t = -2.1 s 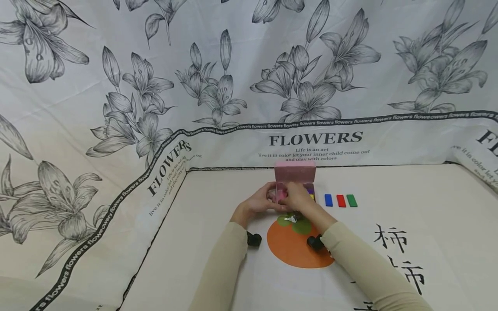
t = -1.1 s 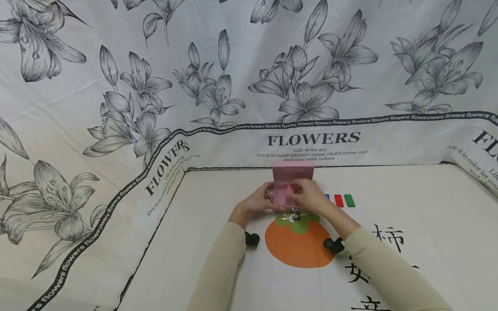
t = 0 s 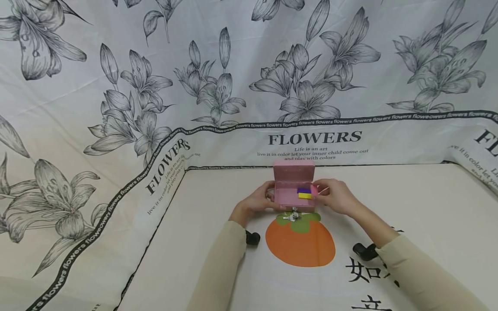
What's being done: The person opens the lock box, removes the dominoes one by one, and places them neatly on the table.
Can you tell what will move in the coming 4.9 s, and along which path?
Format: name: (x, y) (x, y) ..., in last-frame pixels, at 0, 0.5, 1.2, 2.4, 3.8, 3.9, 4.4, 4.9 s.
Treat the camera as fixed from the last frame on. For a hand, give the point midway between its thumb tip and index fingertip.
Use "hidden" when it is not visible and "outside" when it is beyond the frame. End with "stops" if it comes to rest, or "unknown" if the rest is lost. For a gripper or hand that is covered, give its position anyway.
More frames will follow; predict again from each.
pink domino: (314, 190) (328, 193) (349, 194) (361, 197) stops
right hand: (319, 191) (333, 194) (354, 194) (365, 199) (366, 196) (364, 195) (350, 193) (333, 193)

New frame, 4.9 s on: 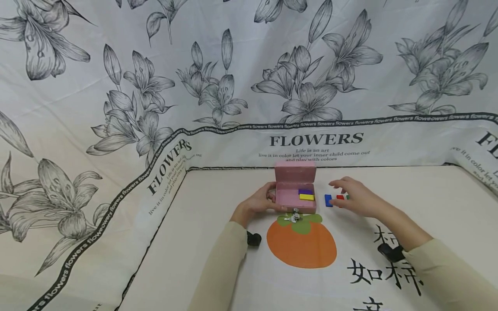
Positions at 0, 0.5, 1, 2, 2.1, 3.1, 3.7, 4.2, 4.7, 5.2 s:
purple domino: (307, 192) (307, 192) (307, 192) (303, 194) (303, 194) (297, 195) (293, 195) stops
right hand: (335, 194) (322, 193) (310, 193) (308, 198) (307, 198) (306, 198) (299, 196) (298, 198) stops

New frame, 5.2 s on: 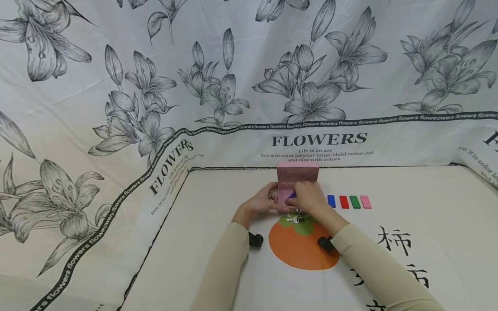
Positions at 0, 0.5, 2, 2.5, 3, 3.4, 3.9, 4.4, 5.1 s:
purple domino: (293, 196) (293, 196) (311, 188) (325, 192) (342, 194) (357, 195) (370, 197) (377, 197) (377, 200)
right hand: (298, 200) (297, 198) (316, 190) (329, 194) (345, 196) (359, 198) (373, 199) (380, 198) (382, 200)

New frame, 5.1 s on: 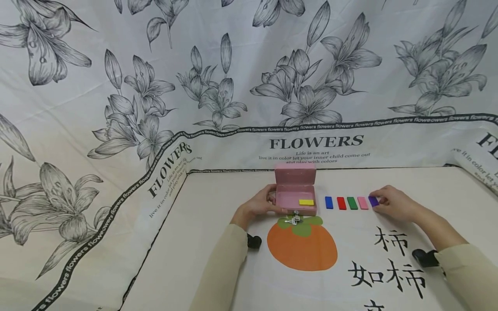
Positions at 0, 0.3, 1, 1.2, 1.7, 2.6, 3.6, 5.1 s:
right hand: (378, 202) (379, 201) (372, 197) (363, 196) (340, 196) (311, 197) (307, 202) (308, 204)

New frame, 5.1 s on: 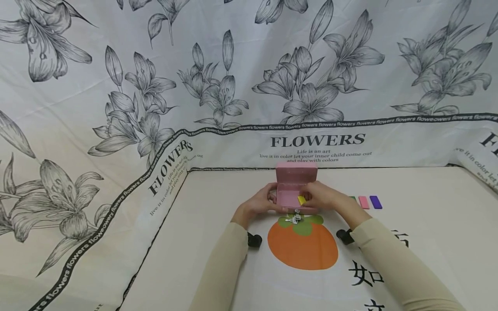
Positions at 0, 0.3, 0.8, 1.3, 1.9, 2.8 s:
yellow domino: (302, 200) (300, 196) (298, 192) (305, 189) (324, 194) (374, 197)
right hand: (309, 203) (305, 198) (305, 194) (312, 190) (329, 196) (378, 199)

